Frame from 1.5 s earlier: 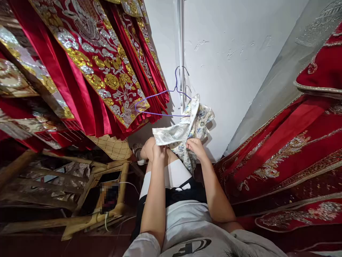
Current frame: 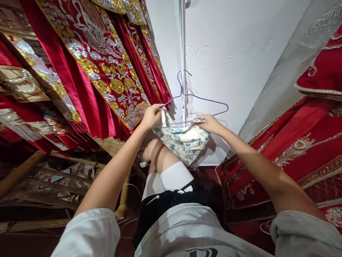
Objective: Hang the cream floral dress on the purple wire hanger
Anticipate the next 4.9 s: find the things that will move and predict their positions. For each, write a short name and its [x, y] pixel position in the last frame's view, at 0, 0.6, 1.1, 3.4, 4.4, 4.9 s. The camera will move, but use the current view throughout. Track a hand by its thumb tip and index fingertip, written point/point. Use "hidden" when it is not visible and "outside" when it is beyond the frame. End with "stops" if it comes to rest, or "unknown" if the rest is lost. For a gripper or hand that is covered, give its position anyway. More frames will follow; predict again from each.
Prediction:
cream floral dress: [183, 140] [193, 129] [189, 134] [183, 127] [193, 131] [184, 127]
purple wire hanger: [187, 107] [184, 98] [183, 100] [182, 104] stops
left hand: [160, 111]/[165, 107] [154, 105]/[153, 109] [155, 109]/[156, 112] unknown
right hand: [197, 124]/[194, 122] [216, 98]/[213, 102] [230, 98]/[210, 105] [187, 147]/[189, 153] [184, 108]/[184, 114] [187, 127]/[187, 133]

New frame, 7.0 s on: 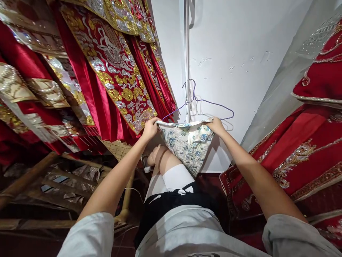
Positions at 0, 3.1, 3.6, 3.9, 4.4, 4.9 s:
cream floral dress: [187, 142] [167, 146] [181, 140] [182, 137] [185, 135] [192, 133]
purple wire hanger: [195, 111] [187, 110] stops
right hand: [203, 124]/[204, 125] [199, 171]/[181, 146] [204, 144]/[201, 150] [190, 149]/[194, 155] [196, 151]/[198, 156] [187, 156]/[188, 160]

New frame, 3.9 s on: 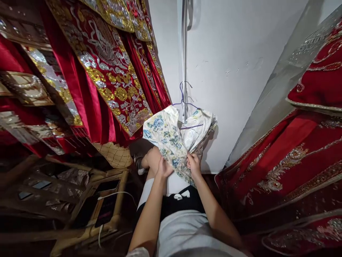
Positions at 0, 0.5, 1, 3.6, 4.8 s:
cream floral dress: [177, 139] [180, 137] [188, 135] [188, 155] [183, 152]
right hand: [186, 152]/[189, 158] [192, 154]/[193, 158] [183, 159]/[183, 163] [195, 133]/[189, 131] [190, 134]/[194, 134]

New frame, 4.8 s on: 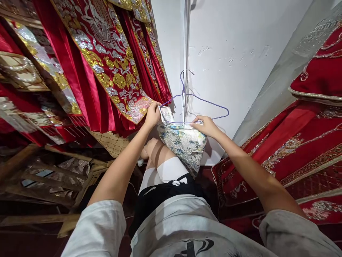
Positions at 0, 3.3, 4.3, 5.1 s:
cream floral dress: [183, 142] [189, 132] [190, 128] [185, 128]
left hand: [159, 108]/[163, 107] [175, 138]/[174, 139] [182, 152]/[184, 154] [176, 97]/[176, 99]
right hand: [191, 124]/[194, 125] [200, 128]/[200, 115] [187, 131]/[187, 135] [185, 117]/[184, 123]

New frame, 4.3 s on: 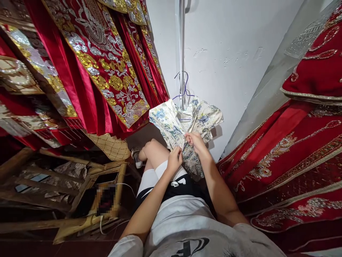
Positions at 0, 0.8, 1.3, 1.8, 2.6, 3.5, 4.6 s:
cream floral dress: [187, 128] [182, 129] [185, 127] [185, 147] [197, 140] [179, 136] [171, 131]
left hand: [180, 153]/[181, 155] [172, 99]/[173, 100] [151, 133]/[152, 134] [186, 136]/[187, 136] [176, 152]/[167, 149] [152, 113]/[160, 109] [136, 99]/[143, 96]
right hand: [185, 132]/[185, 136] [182, 118]/[181, 124] [178, 146]/[178, 151] [189, 131]/[177, 138] [206, 117]/[210, 116] [195, 120]/[196, 121] [190, 123]/[195, 126]

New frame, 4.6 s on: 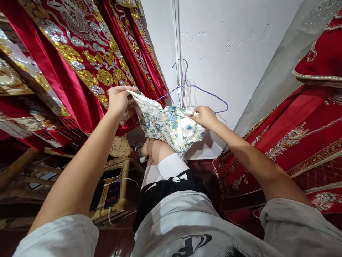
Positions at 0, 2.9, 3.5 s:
cream floral dress: [170, 126] [175, 129] [178, 127]
right hand: [189, 117]/[195, 119] [183, 144]/[187, 148] [193, 134]/[194, 138]

